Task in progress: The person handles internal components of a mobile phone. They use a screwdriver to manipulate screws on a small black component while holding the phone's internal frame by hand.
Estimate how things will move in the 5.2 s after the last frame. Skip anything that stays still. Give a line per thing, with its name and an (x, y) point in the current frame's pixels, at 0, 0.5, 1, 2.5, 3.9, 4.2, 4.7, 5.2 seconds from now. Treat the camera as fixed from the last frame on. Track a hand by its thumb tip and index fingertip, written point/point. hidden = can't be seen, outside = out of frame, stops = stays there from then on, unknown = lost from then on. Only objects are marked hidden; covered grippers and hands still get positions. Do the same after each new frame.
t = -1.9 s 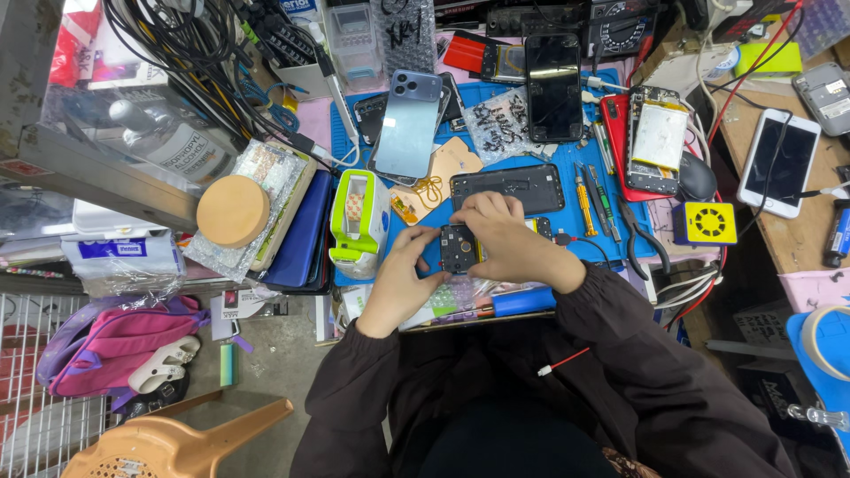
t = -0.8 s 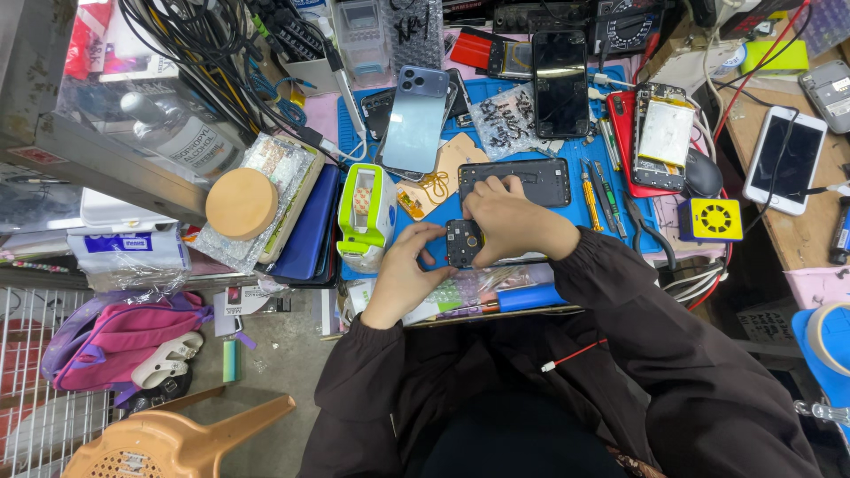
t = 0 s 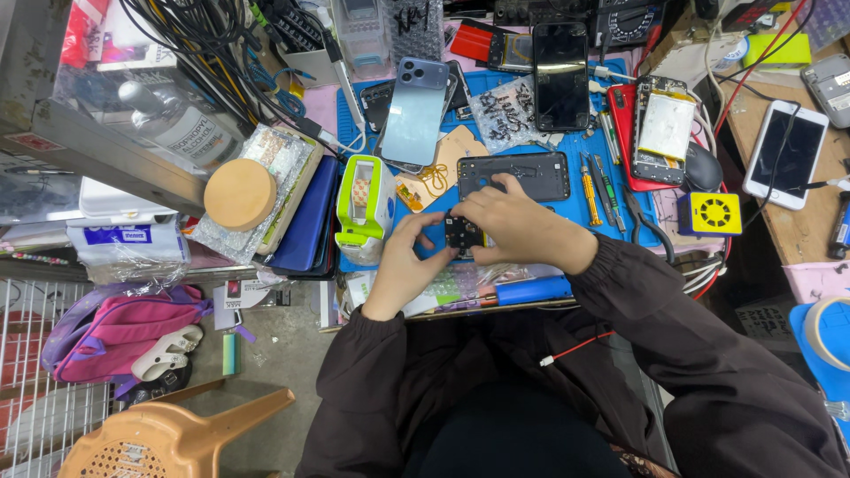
left hand: (453, 253)/(443, 215) (455, 238)/(453, 217) (449, 249)/(444, 229) (453, 266)/(441, 228) (455, 267)/(448, 235) stops
right hand: (474, 254)/(458, 217) (479, 237)/(468, 210) (475, 229)/(467, 212) (471, 234)/(466, 215) stops

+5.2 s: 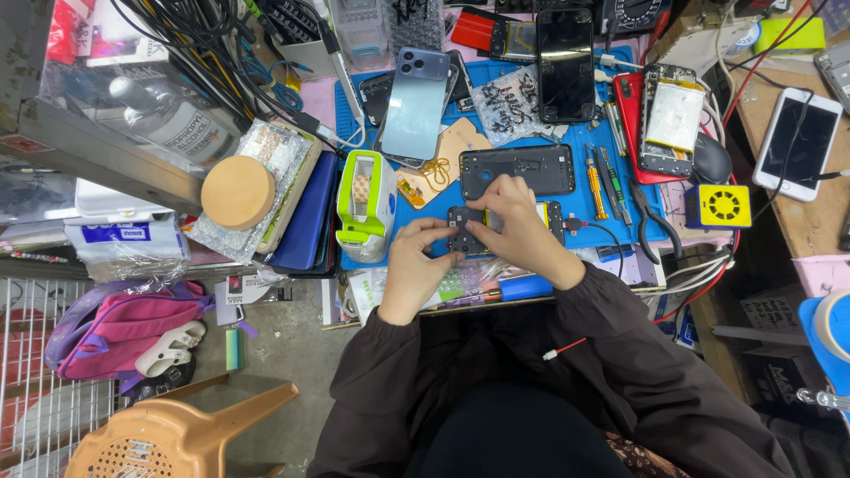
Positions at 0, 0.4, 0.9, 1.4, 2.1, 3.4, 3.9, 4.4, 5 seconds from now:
right hand: (469, 230)/(469, 209) (469, 230)/(468, 205) (479, 250)/(471, 217) (477, 262)/(471, 208) (473, 255)/(460, 215) (471, 239)/(455, 208) stops

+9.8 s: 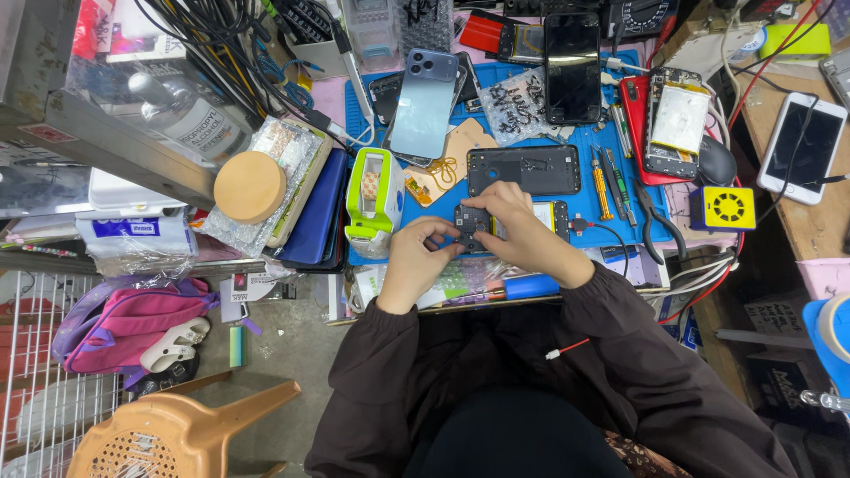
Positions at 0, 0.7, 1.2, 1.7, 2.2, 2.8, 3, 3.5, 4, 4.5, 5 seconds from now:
left hand: (461, 249)/(456, 236) (469, 254)/(455, 214) (468, 254)/(459, 219) (459, 250)/(458, 218) (459, 245)/(457, 213) (459, 241)/(459, 210) (458, 241)/(459, 211) (458, 242)/(455, 213) stops
right hand: (478, 239)/(463, 207) (481, 240)/(467, 210) (483, 239)/(466, 209) (487, 250)/(473, 214) (484, 253)/(473, 204) (484, 258)/(474, 208) (483, 257)/(475, 206) (477, 247)/(474, 206) stops

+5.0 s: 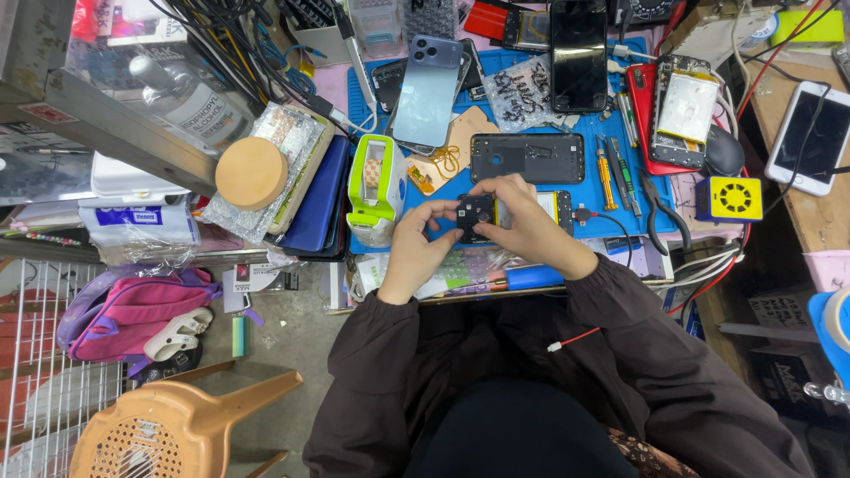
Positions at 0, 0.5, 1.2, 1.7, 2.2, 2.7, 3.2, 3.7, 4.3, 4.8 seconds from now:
small black motherboard cover plate: (475, 216) (475, 217) (533, 205) (535, 201) (507, 200) (484, 197) stops
left hand: (459, 236)/(457, 206) (463, 255)/(459, 199) (473, 250)/(462, 189) (477, 224)/(462, 177) (471, 214)/(464, 179) (449, 206)/(463, 177) (454, 211)/(465, 176) (454, 210)/(464, 178) (469, 216)/(466, 179) (475, 225)/(463, 180)
right hand: (479, 230)/(474, 194) (479, 233)/(474, 199) (543, 195)/(533, 187) (544, 197)/(538, 187) (522, 200)/(523, 175) (495, 194)/(491, 175) (486, 194)/(480, 174) (487, 195)/(481, 176) (482, 205)/(479, 173) (483, 205)/(478, 171)

